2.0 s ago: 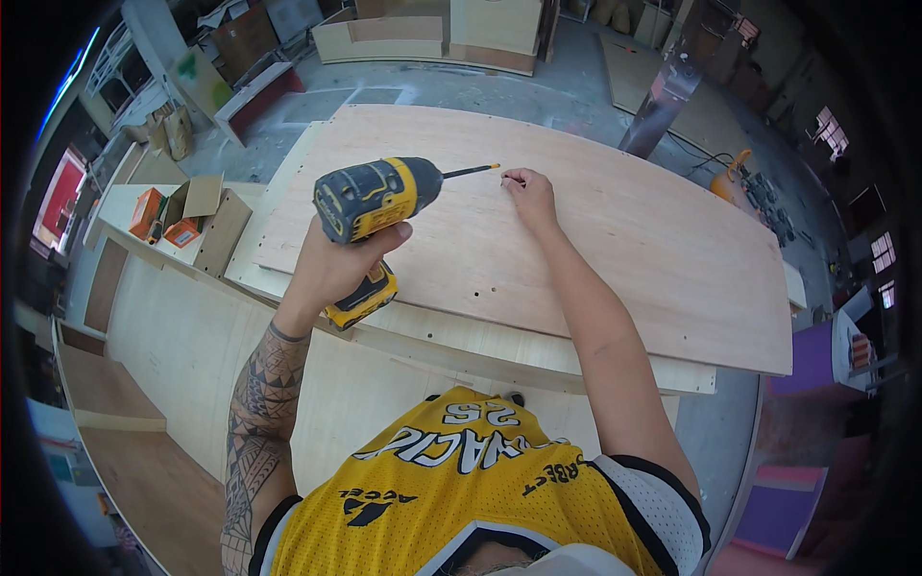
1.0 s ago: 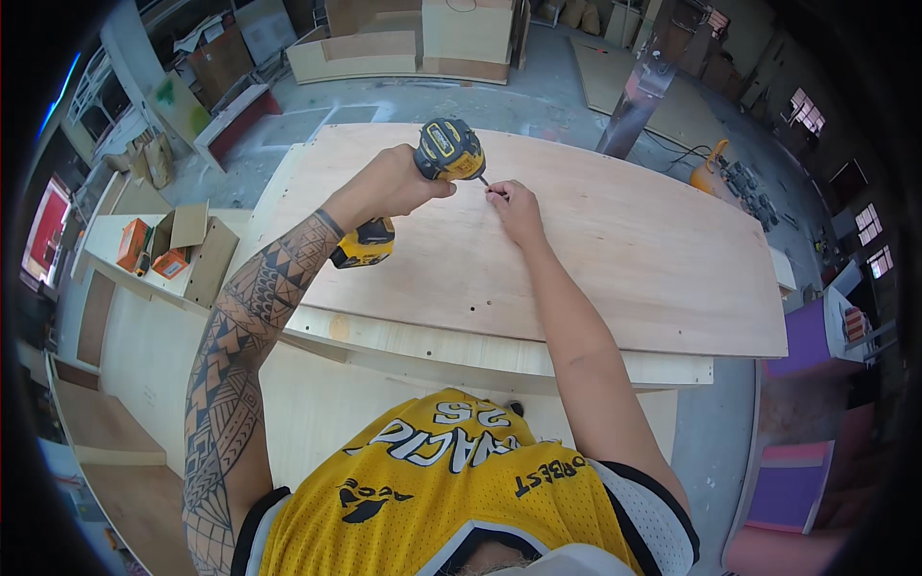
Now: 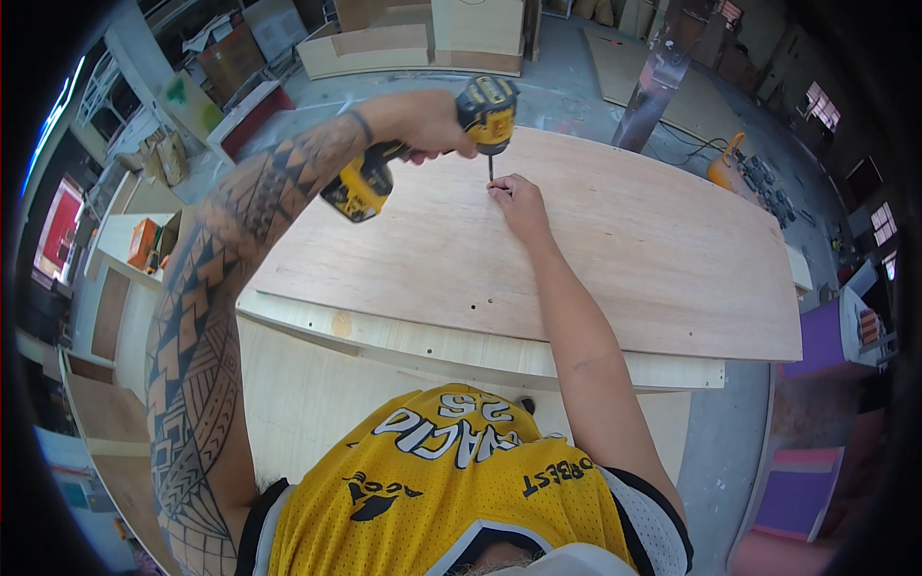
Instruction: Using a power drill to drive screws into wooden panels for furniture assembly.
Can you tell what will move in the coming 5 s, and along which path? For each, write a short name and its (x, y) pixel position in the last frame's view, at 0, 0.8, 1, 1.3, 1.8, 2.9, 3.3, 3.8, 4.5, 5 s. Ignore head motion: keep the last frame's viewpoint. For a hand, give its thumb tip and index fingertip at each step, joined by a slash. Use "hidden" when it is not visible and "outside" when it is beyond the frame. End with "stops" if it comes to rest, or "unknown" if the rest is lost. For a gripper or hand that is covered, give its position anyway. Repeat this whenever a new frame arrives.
yellow and black cordless drill: (449, 132) (465, 124) (465, 124) (468, 125) (465, 126) (444, 151) (611, 257) (712, 297) (722, 294) (746, 281)
handful of black screws: (506, 190) (511, 188) (511, 189) hidden hidden (610, 272) (669, 296) (700, 342) (686, 345) (681, 340)
left hand: (472, 150)/(445, 147) (481, 139)/(454, 133) (482, 140)/(455, 135) (484, 141)/(457, 136) (482, 143)/(456, 140) (472, 166)/(452, 163) (627, 282)/(619, 264) (711, 324)/(705, 303) (721, 324)/(713, 302) (744, 311)/(737, 287)
right hand: (494, 188)/(494, 183) (499, 184)/(499, 181) (500, 185)/(499, 181) (516, 174)/(509, 172) (533, 172)/(524, 172) (627, 247)/(626, 244) (687, 278)/(684, 276) (713, 320)/(711, 317) (704, 329)/(699, 318) (702, 325)/(695, 317)

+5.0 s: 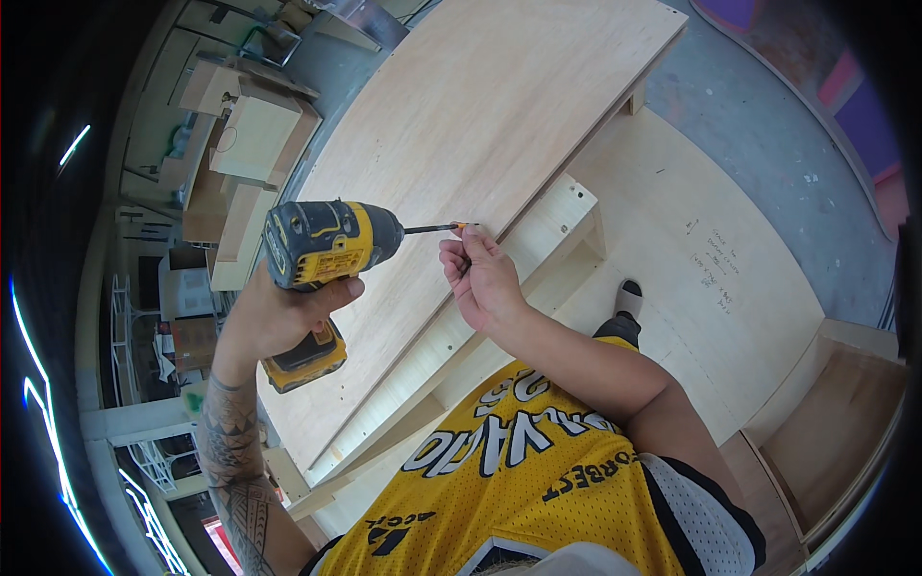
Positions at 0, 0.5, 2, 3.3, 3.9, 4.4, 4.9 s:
yellow and black cordless drill: (323, 271) (336, 215) (271, 351) (268, 143) (266, 116) (274, 109) (274, 106)
handful of black screws: (465, 265) hidden (509, 117) hidden hidden hidden hidden
small black screw: (474, 225) (479, 225) (458, 210) (409, 135) stops
left hand: (358, 282)/(346, 260) (363, 251)/(357, 237) (369, 324)/(364, 315) (339, 160)/(330, 176) (331, 120)/(321, 141) (334, 118)/(323, 138) (340, 120)/(327, 141)
right hand: (473, 221)/(458, 226) (540, 147)/(520, 156) (491, 93)/(484, 92) (404, 129)/(402, 129) (407, 127)/(405, 127) (420, 104)/(402, 105) (419, 100)/(405, 105)

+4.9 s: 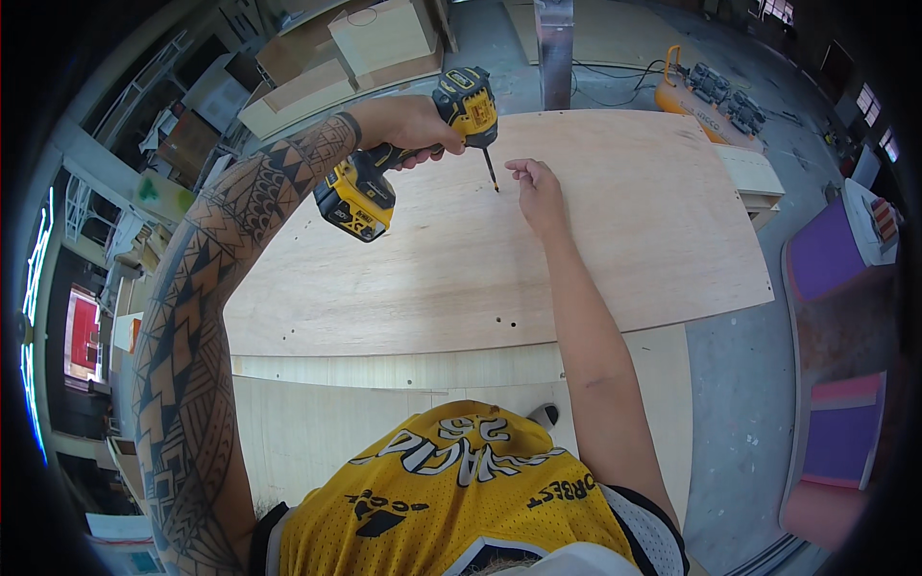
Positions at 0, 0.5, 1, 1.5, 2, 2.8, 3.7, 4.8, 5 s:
yellow and black cordless drill: (436, 134) (441, 136) (408, 182) (146, 358) (121, 377) (133, 342) (128, 349) stops
large double-layer plywood panel: (498, 233) (498, 233) (498, 233) (498, 233) (498, 233) (498, 233) (478, 230) (523, 212) (519, 252)
left hand: (461, 148)/(436, 152) (460, 150)/(443, 156) (427, 191)/(408, 198) (180, 317)/(182, 322) (130, 345)/(135, 345) (136, 328)/(139, 333) (346, 351)/(310, 320) (325, 333)/(316, 310) (264, 351)/(256, 322)
right hand: (525, 170)/(512, 163) (524, 169)/(510, 163) (511, 184)/(503, 179) (542, 188)/(541, 183) (602, 208)/(606, 210) (679, 311)/(679, 336) (712, 286)/(691, 290) (754, 276)/(741, 286) (786, 353)/(767, 366)

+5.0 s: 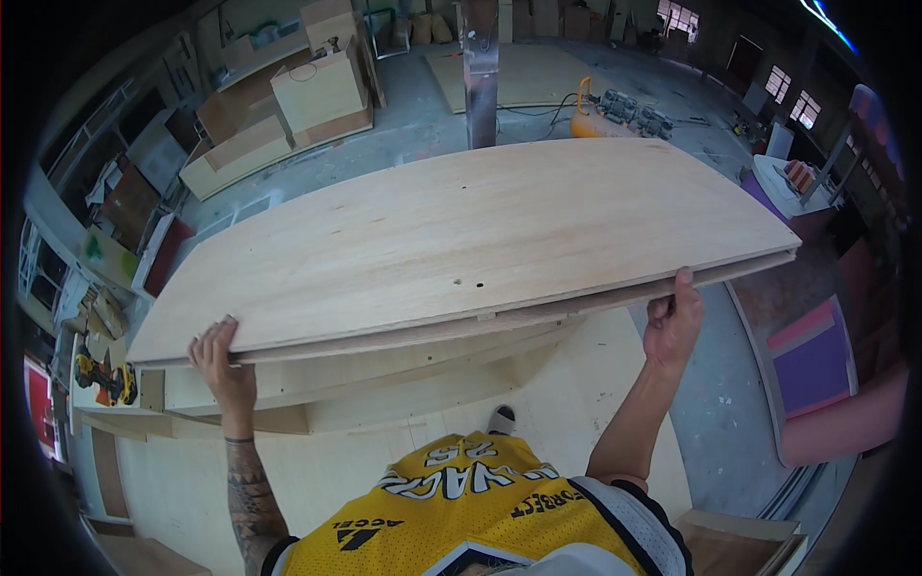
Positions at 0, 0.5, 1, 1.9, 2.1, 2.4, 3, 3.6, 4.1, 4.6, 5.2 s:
large double-layer plywood panel: (447, 238) (423, 298) (434, 188) (464, 144) (465, 141) (456, 155) (378, 215) (380, 261) (401, 251) (385, 246) (328, 285)
left hand: (237, 351)/(233, 319) (182, 309)/(174, 278) (169, 269)/(149, 209) (266, 77)/(237, 51) (266, 82)/(227, 76) (278, 54)/(245, 66) (396, 116)/(369, 128) (381, 168)/(363, 180) (410, 94)/(398, 99) (267, 338)/(271, 337) (126, 380)/(116, 395)
right hand: (681, 263)/(671, 283) (689, 370)/(684, 349) (665, 219)/(719, 134) (615, 203)/(587, 216) (615, 198)/(578, 203) (652, 240)/(615, 240) (656, 268)/(641, 293) (650, 261)/(648, 297) (644, 245)/(646, 276) (648, 249)/(637, 257) (673, 303)/(659, 304)

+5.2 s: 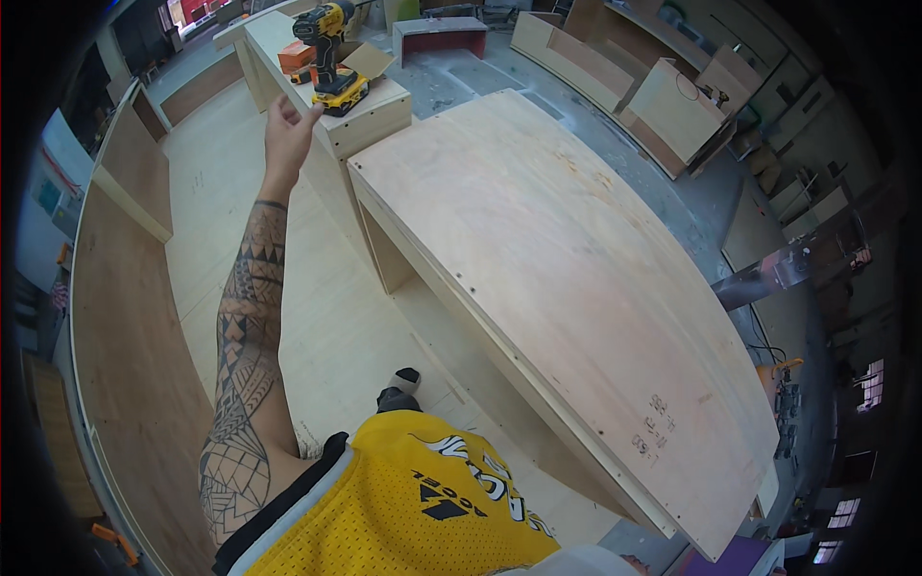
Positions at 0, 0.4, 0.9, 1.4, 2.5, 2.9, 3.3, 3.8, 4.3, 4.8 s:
yellow and black cordless drill: (327, 52) (322, 48) (293, 46) (306, 79) (316, 77) (330, 81) (349, 77) (320, 83) (364, 82) (476, 175)
left hand: (324, 101)/(292, 93) (350, 45)/(348, 47) (306, 87)/(303, 88) (298, 140)/(293, 134) (299, 139)/(295, 133) (310, 140)/(297, 140) (321, 133)/(304, 136) (322, 132)/(305, 136) (353, 151)/(346, 146) (423, 235)/(440, 206)
right hand: (661, 562)/(654, 550) (690, 497)/(687, 492) (532, 338)/(547, 334) (550, 327)/(550, 334) (553, 333)/(551, 339) (553, 337)/(552, 345) (555, 341)/(554, 348) (528, 341)/(545, 337) (510, 344)/(536, 331) (506, 335)/(535, 327)

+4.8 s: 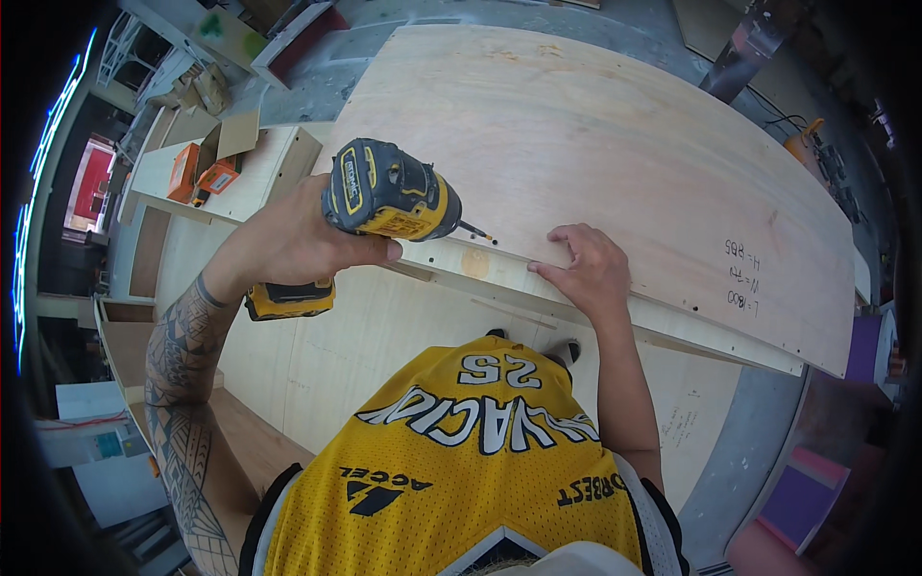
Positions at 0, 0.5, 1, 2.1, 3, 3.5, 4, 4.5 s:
yellow and black cordless drill: (375, 213) (381, 209) (418, 199) (549, 279) (685, 315) (706, 300) (704, 283) (744, 307)
left hand: (396, 253)/(394, 211) (402, 251)/(396, 215) (432, 234)/(430, 205) (572, 319)/(565, 284) (700, 347)/(682, 307) (710, 332)/(702, 297) (712, 321)/(700, 286) (750, 340)/(738, 305)
right hand: (538, 263)/(558, 240) (540, 264)/(559, 242) (537, 266)/(556, 242) (748, 266)/(752, 270) (734, 271)/(737, 272) (735, 269)/(739, 271) (738, 266)/(740, 270) (801, 287)/(793, 286)

